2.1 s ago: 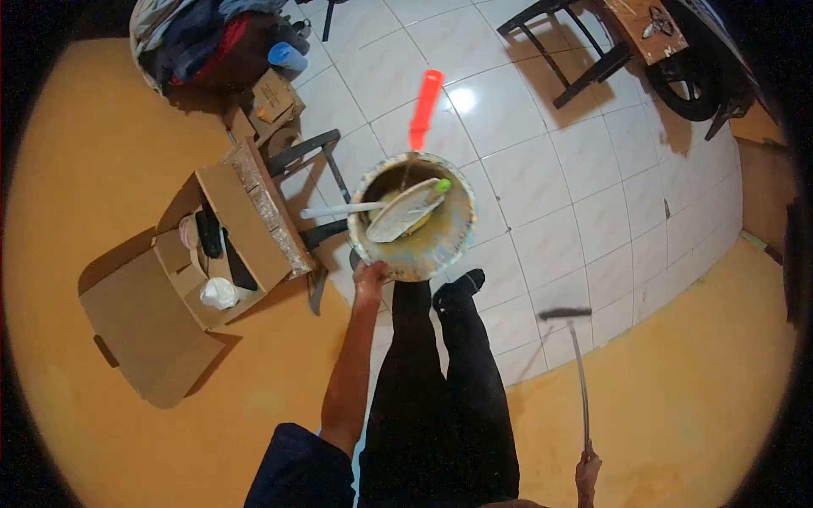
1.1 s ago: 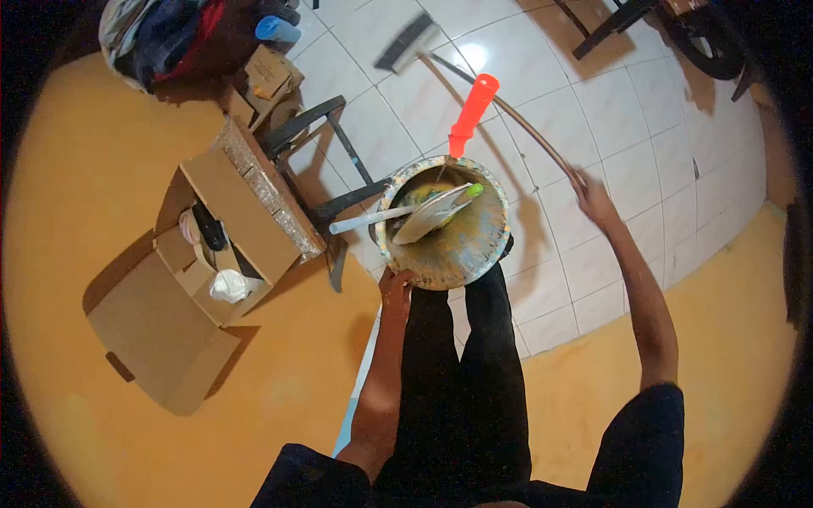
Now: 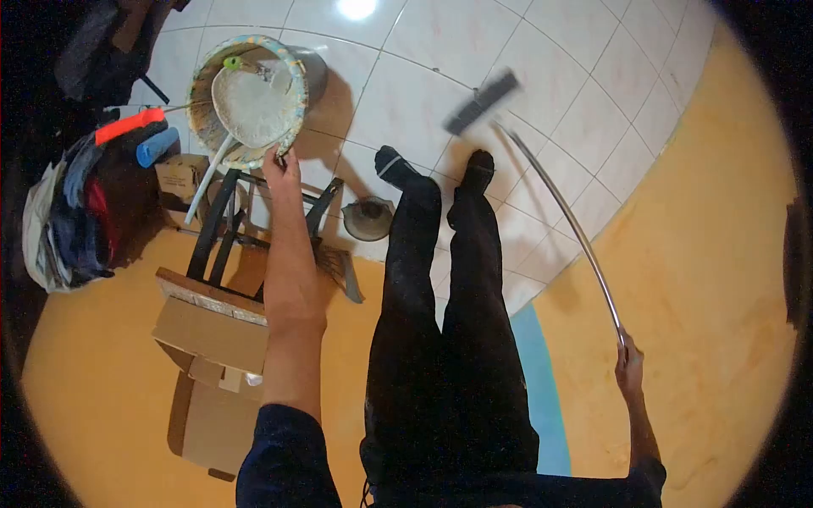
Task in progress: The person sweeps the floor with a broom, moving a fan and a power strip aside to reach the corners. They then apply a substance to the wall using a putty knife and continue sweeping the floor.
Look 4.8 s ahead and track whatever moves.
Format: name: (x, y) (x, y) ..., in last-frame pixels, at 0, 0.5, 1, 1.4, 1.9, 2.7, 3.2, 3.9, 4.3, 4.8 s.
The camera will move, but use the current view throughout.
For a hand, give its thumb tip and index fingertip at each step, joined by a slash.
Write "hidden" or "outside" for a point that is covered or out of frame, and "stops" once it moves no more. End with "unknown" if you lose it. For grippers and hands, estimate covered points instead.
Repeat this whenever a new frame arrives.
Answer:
broom with metal handle: (559, 201) (576, 140) (637, 196) (578, 82) (705, 277) hidden (746, 198) (702, 288) (757, 224) (675, 295)
left hand: (289, 149)/(282, 143) (344, 186)/(338, 180) (441, 204)/(438, 202) (467, 243)/(461, 235) (475, 304)/(452, 286) (736, 145)/(707, 129) unknown
right hand: (624, 341)/(624, 327) (653, 260)/(650, 243) (681, 325)/(681, 311) (635, 159)/(625, 131) (698, 326)/(700, 315) (781, 248)/(780, 238) (727, 250)/(729, 240) (663, 371)/(666, 361) (736, 255)/(733, 252) (640, 360)/(642, 349)

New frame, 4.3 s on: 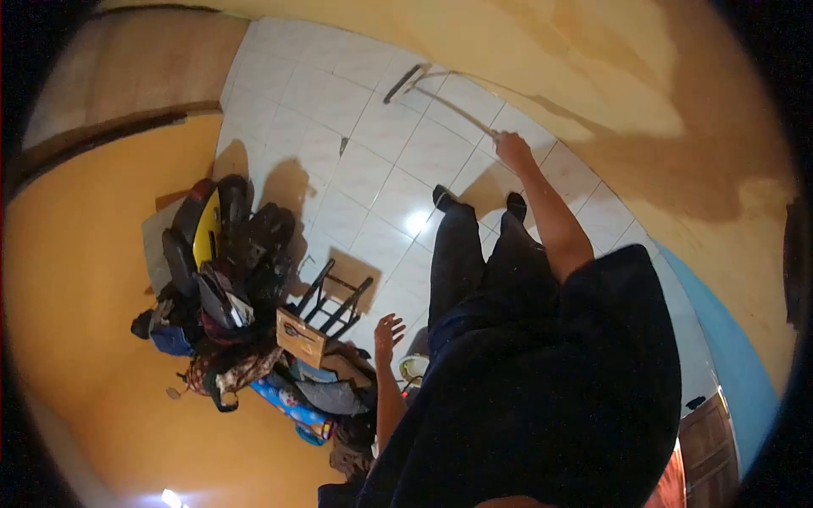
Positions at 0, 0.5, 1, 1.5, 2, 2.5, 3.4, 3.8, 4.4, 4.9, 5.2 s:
broom with metal handle: (455, 110) (563, 220) (538, 205) (395, 133) (500, 208) (442, 186) (459, 229) (574, 243) (549, 187) (602, 268) (610, 258)
left hand: (391, 318)/(395, 314) (424, 316)/(426, 313) (411, 277)/(415, 275) (401, 339)/(408, 338) (360, 271)/(367, 267) (339, 261)/(347, 259) (497, 379)/(503, 373) (464, 354)/(468, 350) (470, 361)/(471, 357) (460, 336)/(459, 330) (469, 317)/(467, 311)
right hand: (502, 148)/(503, 145) (593, 293)/(593, 281) (590, 281)/(589, 267) (442, 153)/(441, 147) (560, 276)/(562, 273) (525, 250)/(524, 237) (527, 241)/(518, 231) (651, 284)/(647, 273) (605, 241)/(605, 229) (622, 339)/(623, 331) (633, 335)/(634, 325)

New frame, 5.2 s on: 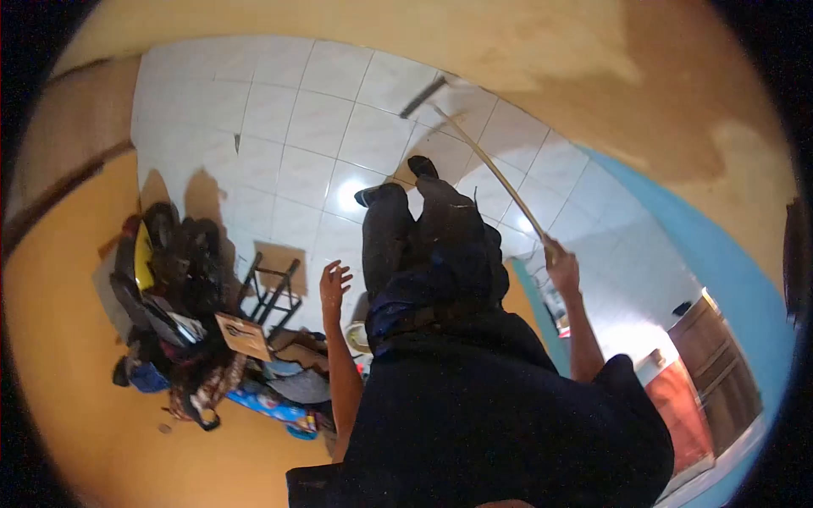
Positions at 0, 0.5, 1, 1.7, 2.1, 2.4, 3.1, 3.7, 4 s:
broom with metal handle: (490, 165) (500, 163) (523, 219) (522, 229) (551, 216) (557, 216) (517, 200) (434, 173) (479, 221)
left hand: (340, 268)/(341, 262) (323, 259)/(324, 255) (360, 232)/(360, 229) (348, 234)/(348, 231) (351, 227)/(351, 225) (348, 223)/(346, 220) (359, 240)/(360, 238) (400, 327)/(402, 323) (447, 335)/(450, 329)
right hand: (548, 247)/(546, 235) (533, 238)/(532, 227) (540, 306)/(541, 296) (516, 305)/(522, 296) (534, 296)/(540, 289) (534, 276)/(539, 272) (547, 290)/(549, 280) (495, 205)/(493, 195) (552, 253)/(552, 240)

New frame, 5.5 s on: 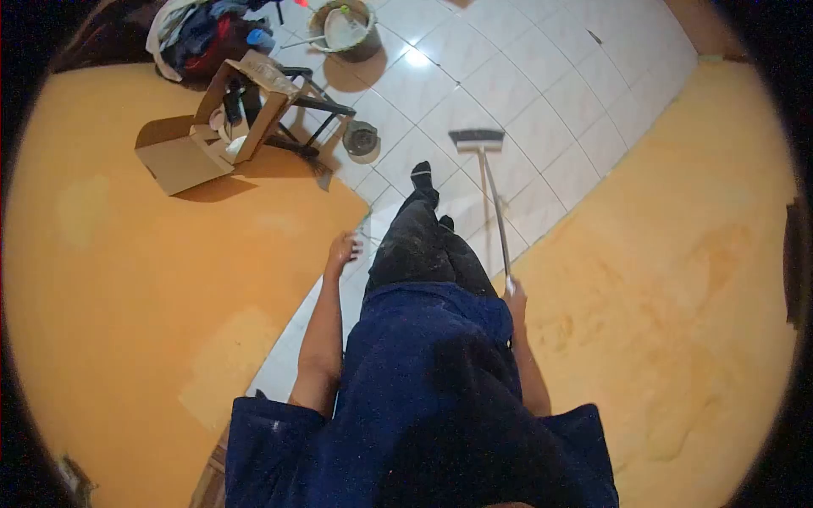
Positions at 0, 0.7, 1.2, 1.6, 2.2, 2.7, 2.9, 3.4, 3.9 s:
broom with metal handle: (495, 203) (488, 231) (406, 239) (364, 236) (404, 273) (378, 257) (389, 262) (403, 258) (428, 271)
left hand: (356, 240)/(357, 234) (360, 316)/(362, 311) (359, 365)/(362, 358) (346, 380)/(349, 375) (338, 361)/(342, 355) (331, 369)/(334, 364) (331, 372)/(334, 366) (331, 359)/(333, 353) (336, 359)/(338, 354)
right hand: (507, 289)/(513, 276) (508, 296)/(511, 286) (450, 282)/(451, 271) (405, 277)/(405, 267) (452, 324)/(450, 312) (416, 300)/(414, 289) (434, 309)/(430, 297) (449, 310)/(448, 297) (474, 324)/(472, 310)

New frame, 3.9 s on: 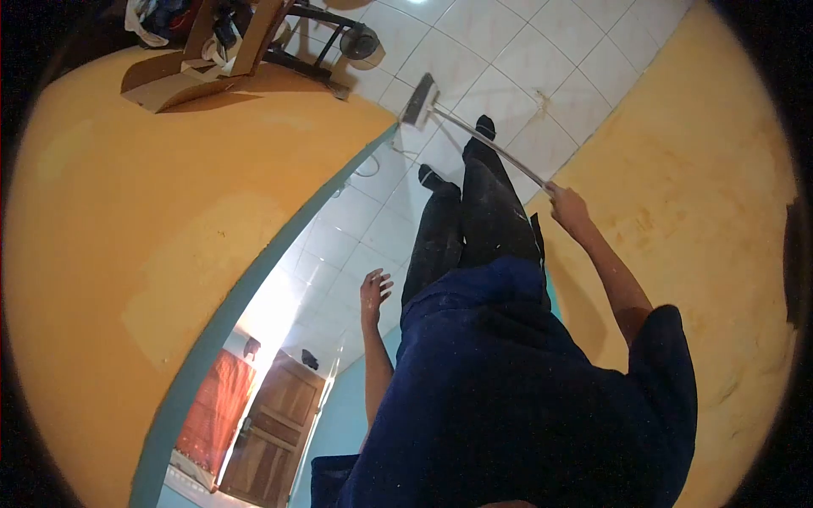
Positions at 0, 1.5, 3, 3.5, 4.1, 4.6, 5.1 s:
broom with metal handle: (485, 141) (470, 183) (408, 228) (432, 232) (414, 219) (412, 213) (402, 207)
left hand: (380, 275)/(383, 270) (384, 273)/(385, 267) (358, 296)/(362, 290) (352, 237)/(356, 232) (369, 176)/(366, 173) (372, 156)/(363, 148) (353, 184)/(351, 179)
right hand: (554, 203)/(548, 185) (539, 227)/(535, 214) (475, 246)/(465, 233) (449, 250)/(450, 245) (415, 225)/(418, 220) (415, 220)/(417, 215) (405, 214)/(406, 208)

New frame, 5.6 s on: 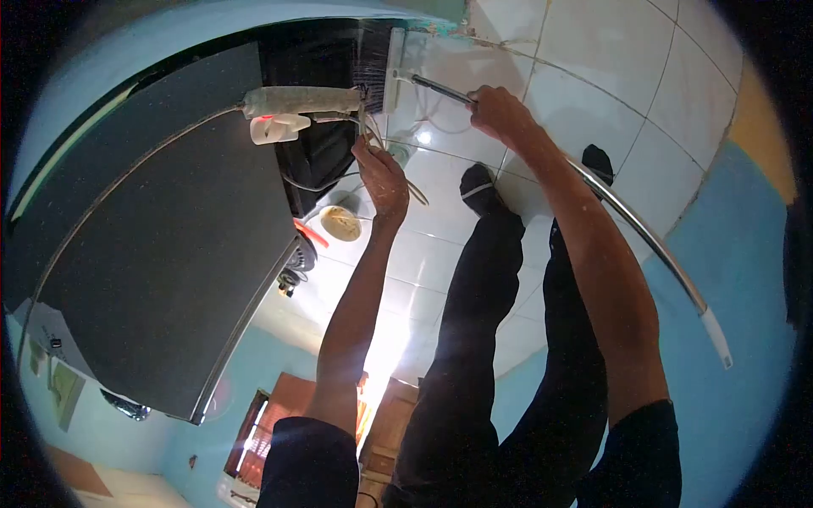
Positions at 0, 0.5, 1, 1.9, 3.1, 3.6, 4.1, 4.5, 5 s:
broom with metal handle: (508, 121) (507, 141) (553, 162) (643, 236) (766, 173) hidden hidden hidden hidden
left hand: (377, 150)/(366, 137) (379, 148)/(370, 136) (372, 147)/(363, 134) (429, 119)/(399, 96) outside unknown
right hand: (479, 117)/(484, 110) (481, 135)/(483, 131) (561, 178)/(558, 162) (647, 250)/(646, 237) (771, 194)/(767, 185) unknown

